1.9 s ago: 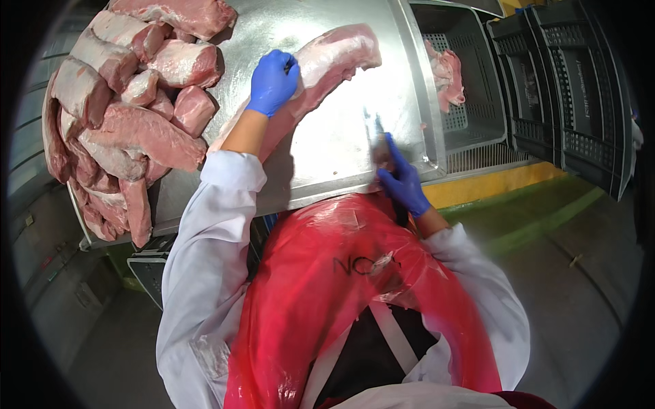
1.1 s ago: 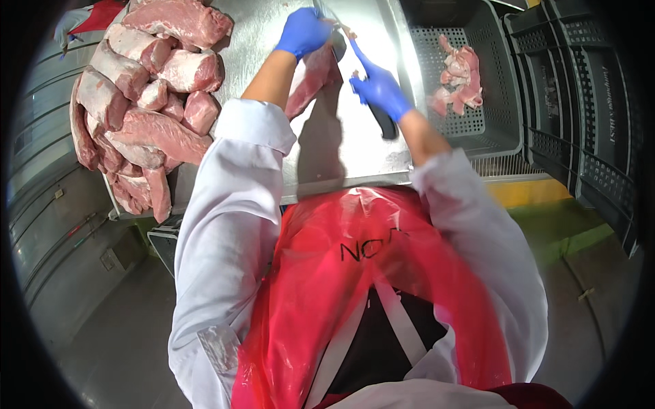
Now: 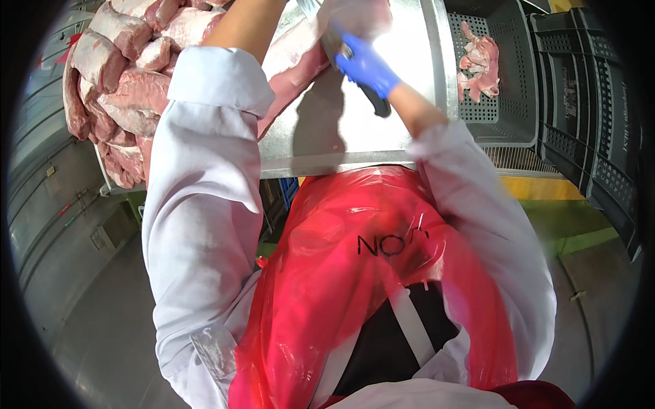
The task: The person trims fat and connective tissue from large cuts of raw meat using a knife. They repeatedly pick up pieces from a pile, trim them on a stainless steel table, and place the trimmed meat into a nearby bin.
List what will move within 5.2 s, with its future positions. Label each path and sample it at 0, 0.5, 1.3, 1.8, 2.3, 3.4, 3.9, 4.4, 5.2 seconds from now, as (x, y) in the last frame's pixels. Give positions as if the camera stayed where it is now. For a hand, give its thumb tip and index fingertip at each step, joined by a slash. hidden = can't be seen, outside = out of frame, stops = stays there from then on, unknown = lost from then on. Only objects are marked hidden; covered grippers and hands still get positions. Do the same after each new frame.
large knife with black handle: (344, 56) (327, 84) (298, 104) (283, 107) (304, 117) (287, 90) (293, 111) (290, 121) (268, 122)
long pork loin: (302, 56) (306, 63) (298, 67) (288, 74) (275, 85) (276, 76) (275, 80) (275, 85) (264, 93)
strip of pork fat: hidden hidden hidden hidden hidden (248, 103) (245, 110) (233, 112) (212, 148)
right hand: (338, 60)/(335, 24) (330, 101)/(329, 63) (297, 117)/(293, 81) (276, 113)/(271, 78) (304, 123)/(299, 88) (289, 92)/(270, 65) (310, 121)/(290, 95) (310, 129)/(287, 106) (278, 128)/(256, 109)

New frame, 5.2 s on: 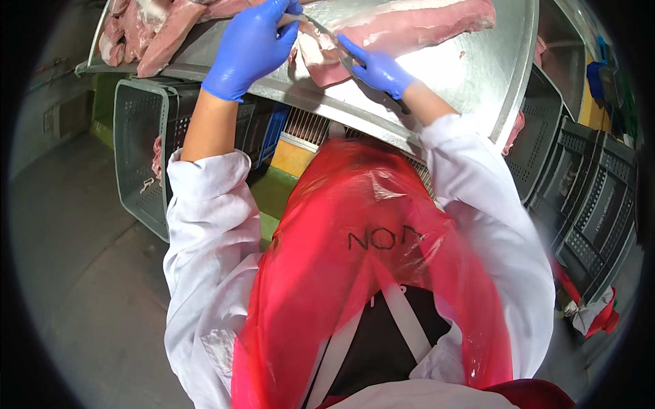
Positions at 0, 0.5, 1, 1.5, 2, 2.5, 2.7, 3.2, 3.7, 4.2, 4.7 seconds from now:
large knife with black handle: (351, 59) (352, 92) (354, 106) (467, 41) (491, 35) (517, 53) (484, 24) (462, 10) (457, 48) (431, 24) (407, 47)
long pork loin: (394, 33) (389, 33) (421, 24) (421, 24) (403, 24) (437, 31) (427, 27) (428, 29) (410, 28) (403, 23) (398, 21)
strip of pork fat: (309, 36) (273, 22) (419, 22) (563, 155) hidden hidden hidden hidden hidden hidden hidden
left hand: (292, 21)/(291, 9) (250, 14)/outside unknown
right hand: (358, 70)/(346, 42) (363, 100)/(351, 70) (356, 115)/(340, 78) (462, 36)/(473, 18) (488, 39)/(492, 18) (508, 63)/(527, 53) (483, 21)/(497, 8) (465, 16)/outside (457, 48)/(456, 22) (431, 24)/(438, 8) (409, 50)/(420, 25)

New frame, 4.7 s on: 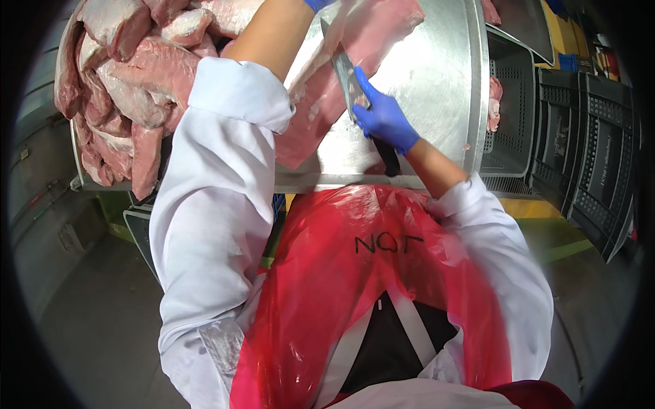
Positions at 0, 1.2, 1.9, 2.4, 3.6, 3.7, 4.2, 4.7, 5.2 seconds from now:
large knife with black handle: (353, 97) (360, 72) (364, 126) (350, 144) (334, 186) (326, 196) (435, 101) (427, 34) (396, 58)
long pork loin: (333, 77) (346, 98) (349, 102) (347, 102) (360, 146) (360, 146) (346, 81) (366, 74) (346, 82)
strip of pork fat: hidden (319, 86) (317, 87) (302, 98) (258, 171) (337, 148) (512, 114) hidden hidden
left hand: outside (299, 94)/(299, 80) (297, 76)/(298, 65) (264, 91)/(266, 75) (182, 201)/(176, 178) (304, 209)/(304, 145) (360, 19)/(339, 13) (374, 11)/(361, 15) outside/(331, 3)
right hand: (356, 102)/(356, 65) (364, 81)/(357, 47) (369, 130)/(345, 101) (356, 144)/(329, 118) (345, 191)/(308, 175) (336, 201)/(302, 186) (436, 111)/(439, 88) (422, 46)/(435, 23) (401, 65)/(400, 34)

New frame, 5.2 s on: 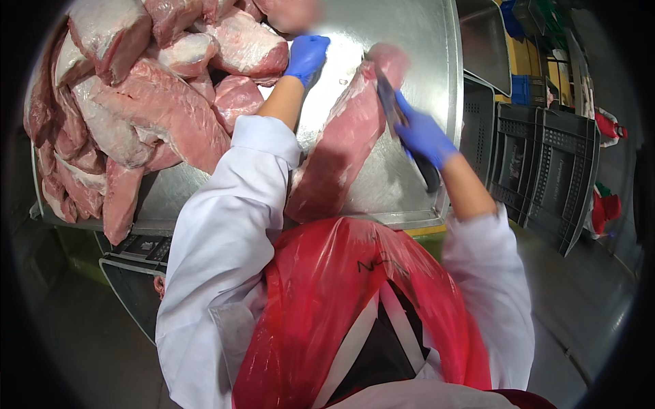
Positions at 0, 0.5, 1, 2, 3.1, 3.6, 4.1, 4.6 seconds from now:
large knife with black handle: (394, 116) (425, 104) (389, 96) (372, 142) (344, 210) (321, 247) (372, 96) (359, 142)
long pork loin: (346, 133) (357, 128) (355, 131) (339, 151) (336, 166) (345, 152) (345, 152) (338, 139)
thin strip of pink meat: hidden hidden hidden (374, 94) (328, 251) (132, 251) (184, 344) hidden
left hand: (336, 43)/(337, 49) (366, 75)/(365, 78) (369, 73)/(367, 79) (401, 69)/(394, 72) (452, 240)/(422, 178) (112, 341)/(93, 336) (158, 296)/(136, 299) (329, 183)/(312, 152)
right hand: (399, 123)/(399, 93) (420, 111)/(432, 79) (394, 103)/(388, 73) (372, 144)/(373, 118) (356, 223)/(342, 188) (330, 252)/(307, 228) (373, 109)/(373, 99) (358, 149)/(362, 141)

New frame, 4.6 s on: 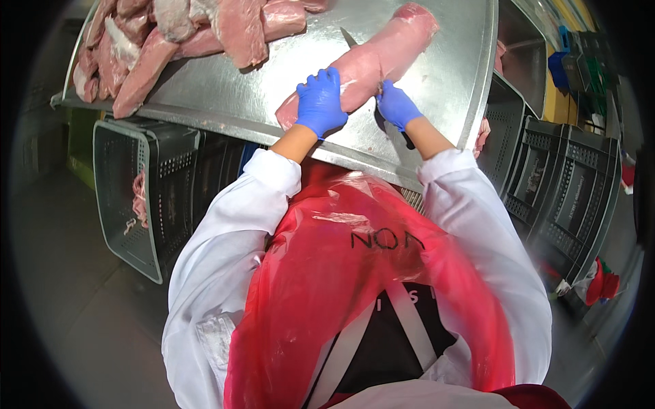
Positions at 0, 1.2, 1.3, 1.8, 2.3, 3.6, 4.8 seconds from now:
large knife with black handle: (381, 88) (459, 177) (459, 172) (457, 142) (441, 142) (448, 55) (395, 106)
long pork loin: (360, 70) (365, 45) (390, 50) (541, 39) hidden hidden hidden
pork loin with white fat cap: (239, 26) (239, 26) (239, 26) (239, 26) (272, 5) (403, 52) (404, 66)
left hand: (340, 110)/(332, 74) (376, 40)/(375, 32) (408, 37)/(407, 26) (259, 4)/(211, 7) (265, 9)/(269, 0) (412, 40)/(418, 10) (428, 29)/(424, 17)
right hand: (378, 93)/(384, 90) (449, 203)/(451, 199) (451, 198)/(453, 193) (452, 171)/(457, 162) (441, 165)/(445, 156) (447, 57)/(459, 42) (394, 111)/(409, 90)

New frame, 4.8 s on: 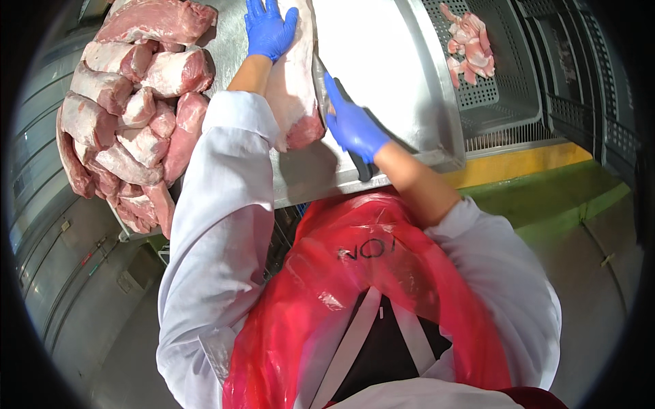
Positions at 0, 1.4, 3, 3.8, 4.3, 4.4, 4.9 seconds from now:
large knife with black handle: (330, 108) (336, 57) (303, 115) (360, 76) (228, 56) (240, 55) (296, 43)
pork loin with white fat cap: (294, 72) (313, 104) (272, 115) (300, 122) (315, 105) stops
left hand: (289, 3)/outside (299, 8)/(288, 2) unknown
right hand: (331, 115)/(333, 76) (323, 54)/(313, 23) (323, 122)/(286, 103) (366, 89)/(355, 46) (243, 56)/(213, 53) (259, 50)/(226, 54) (304, 45)/(264, 43)

